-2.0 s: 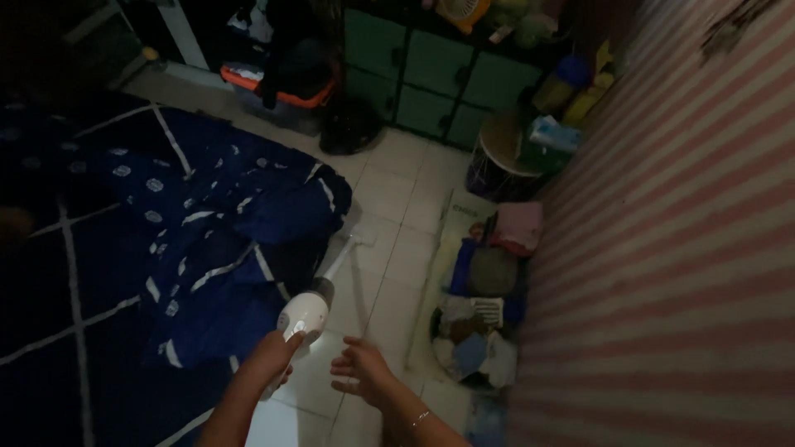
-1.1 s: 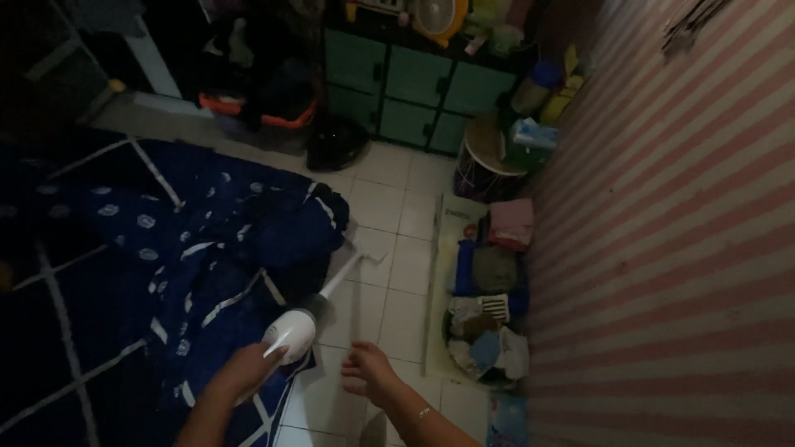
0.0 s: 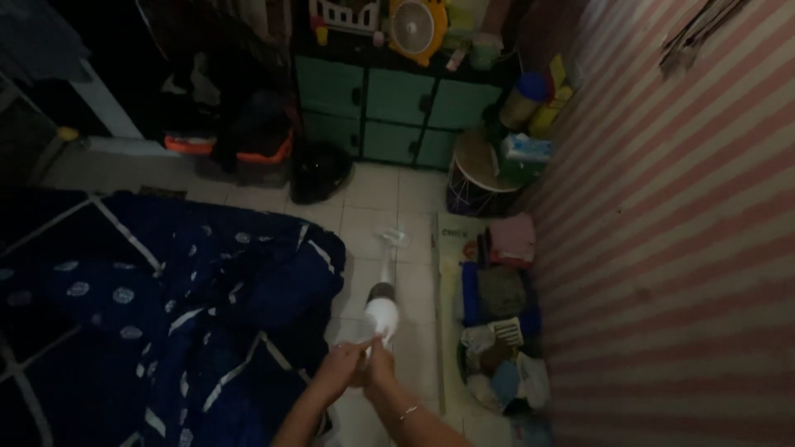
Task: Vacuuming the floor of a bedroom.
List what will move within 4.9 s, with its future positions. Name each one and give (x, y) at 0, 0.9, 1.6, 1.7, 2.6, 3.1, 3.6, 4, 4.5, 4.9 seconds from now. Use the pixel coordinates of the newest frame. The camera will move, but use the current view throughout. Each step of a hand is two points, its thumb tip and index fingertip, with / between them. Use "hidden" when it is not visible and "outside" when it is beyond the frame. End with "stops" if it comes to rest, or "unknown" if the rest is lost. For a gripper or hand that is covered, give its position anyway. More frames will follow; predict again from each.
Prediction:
white stick vacuum cleaner: (381, 302) (450, 269) (470, 308) (471, 312) (468, 326) (478, 332) (474, 384) (461, 386) (419, 389) (454, 327)
left hand: (359, 361)/(376, 338) (357, 338)/(366, 323) (421, 353)/(431, 346) (424, 354)/(429, 346) (430, 360)/(435, 351) (438, 361)/(445, 353) (436, 413)/(443, 407) (429, 406)/(432, 401) outside/(391, 443) (375, 405)/(377, 392)
right hand: (379, 335)/(361, 344) (461, 309)/(465, 277) (481, 348)/(493, 317) (480, 355)/(493, 326) (479, 372)/(494, 338) (498, 378)/(508, 343) (506, 435)/(508, 393) (516, 429)/(505, 385) (456, 437)/(453, 392) (478, 362)/(480, 328)

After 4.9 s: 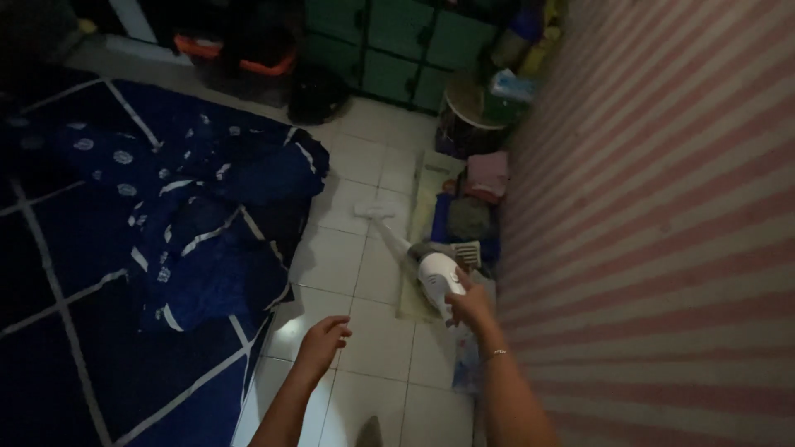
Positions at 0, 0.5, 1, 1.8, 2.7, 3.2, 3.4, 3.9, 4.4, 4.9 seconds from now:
white stick vacuum cleaner: (429, 264) (486, 288) (525, 279) (420, 226) (473, 171) (481, 173) (504, 162) (451, 189) (457, 182) (452, 168)
left hand: (343, 327)/(348, 318) (441, 309)/(443, 304) (460, 300)/(456, 308) (424, 260)/(423, 260) (463, 206)/(459, 206) (451, 212)/(444, 213) (458, 210)/(452, 210) (465, 214)/(441, 181) (477, 202)/(451, 162) (467, 182)/(446, 150)
right hand: (448, 298)/(455, 268) (536, 329)/(530, 295) (610, 313)/(575, 275) (476, 254)/(447, 222) (547, 154)/(510, 145) (545, 157)/(510, 145) (569, 135)/(537, 125) (524, 169)/(474, 153) (520, 161)/(471, 149) (521, 127)/(478, 133)

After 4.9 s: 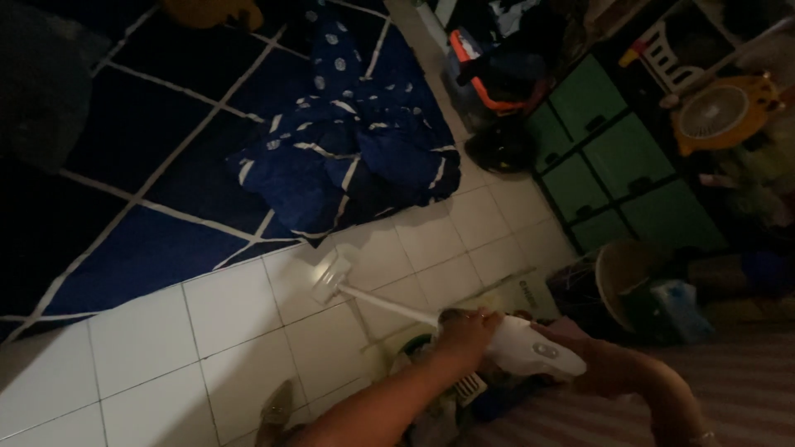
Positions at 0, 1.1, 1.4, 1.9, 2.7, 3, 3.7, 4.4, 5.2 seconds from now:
white stick vacuum cleaner: (487, 334) (413, 197) (410, 182) (424, 136) (309, 183) (224, 211) (98, 263) outside outside
left hand: (482, 358)/(501, 317) (431, 220)/(416, 182) (435, 204)/(417, 162) (450, 148)/(429, 114) (331, 170)/(305, 157) (249, 208)/(210, 197) (165, 271)/(118, 259) (48, 239)/(50, 245) (32, 198)/(35, 211)
right hand: (576, 386)/(540, 340) (482, 227)/(447, 196) unknown

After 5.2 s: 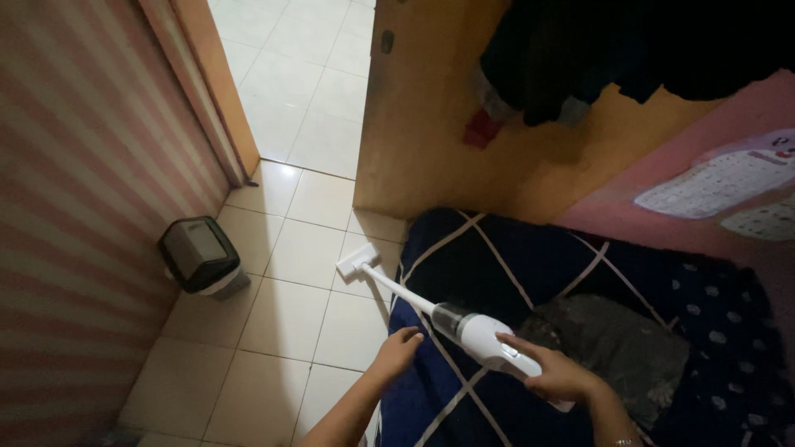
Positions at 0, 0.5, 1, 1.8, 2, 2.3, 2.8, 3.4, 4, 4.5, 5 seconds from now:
white stick vacuum cleaner: (458, 325) (406, 245) (359, 209) (316, 208) (282, 196) (235, 169) (230, 173) (225, 160) (226, 166) (246, 164) (257, 159)
left hand: (421, 333)/(417, 327) (384, 279)/(382, 274) (365, 225)/(362, 226) (314, 226)/(302, 229) (266, 219)/(265, 231) (205, 189)/(207, 203) (198, 190)/(202, 206) (192, 176)/(198, 194) (192, 185)/(196, 205) (211, 178)/(215, 195) (228, 182)/(232, 188)
right hand: (528, 385)/(498, 331) (457, 288)/(432, 249) (382, 251)/(385, 216) (327, 241)/(316, 251) (282, 229)/(271, 237) (221, 196)/(209, 205) (215, 207)/(213, 218) (209, 189)/(209, 202) (207, 188)/(194, 204) (224, 178)/(218, 197) (228, 170)/(238, 194)

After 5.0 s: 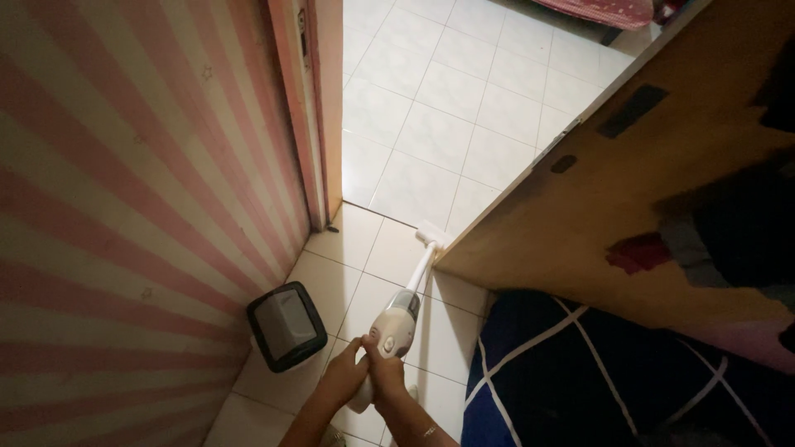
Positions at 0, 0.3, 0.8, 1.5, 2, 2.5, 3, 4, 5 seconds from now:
white stick vacuum cleaner: (401, 310) (406, 304) (396, 297) (370, 290) (365, 296) (430, 308) (512, 328) (494, 305) (468, 319)
left hand: (369, 350)/(365, 345) (376, 354)/(381, 345) (373, 350)/(377, 341) (350, 340)/(354, 331) (342, 343)/(345, 342) (440, 338)/(439, 330) (515, 349)/(509, 342) (476, 372)/(466, 363) (463, 381)/(454, 372)
right hand: (371, 335)/(372, 352) (380, 336)/(375, 349) (377, 333)/(373, 340) (352, 331)/(349, 340) (364, 339)/(361, 351) (447, 357)/(462, 333) (560, 375)/(562, 345) (566, 328)/(541, 296) (535, 337)/(514, 306)

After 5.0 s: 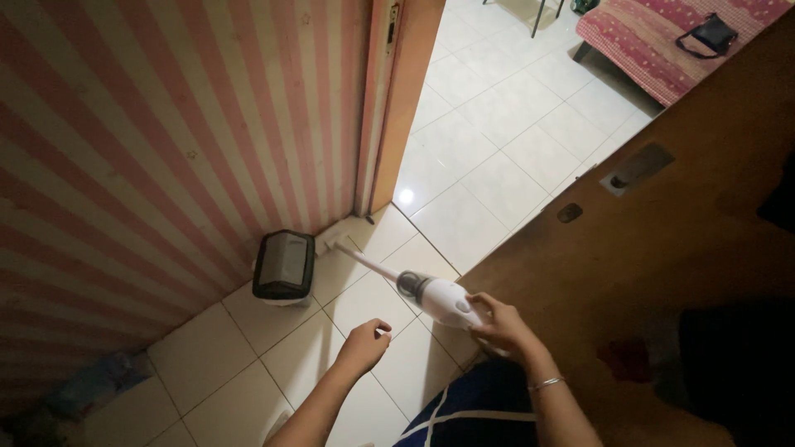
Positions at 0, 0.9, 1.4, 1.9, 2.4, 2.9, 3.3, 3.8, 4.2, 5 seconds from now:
white stick vacuum cleaner: (420, 289) (492, 369) (448, 364) (450, 387) (429, 372) (434, 385) (391, 402) outside outside outside
left hand: (388, 336)/(388, 329) (403, 370)/(402, 361) (378, 375)/(378, 366) (388, 392)/(386, 384) (413, 397)/(410, 390) (402, 392)/(400, 385) (380, 418)/(380, 410) outside outside outside
right hand: (470, 333)/(467, 300) (568, 429)/(558, 382) (519, 428)/(510, 381) outside/(518, 400) (515, 433)/(490, 385) outside/(496, 399) outside/(452, 428) outside outside outside

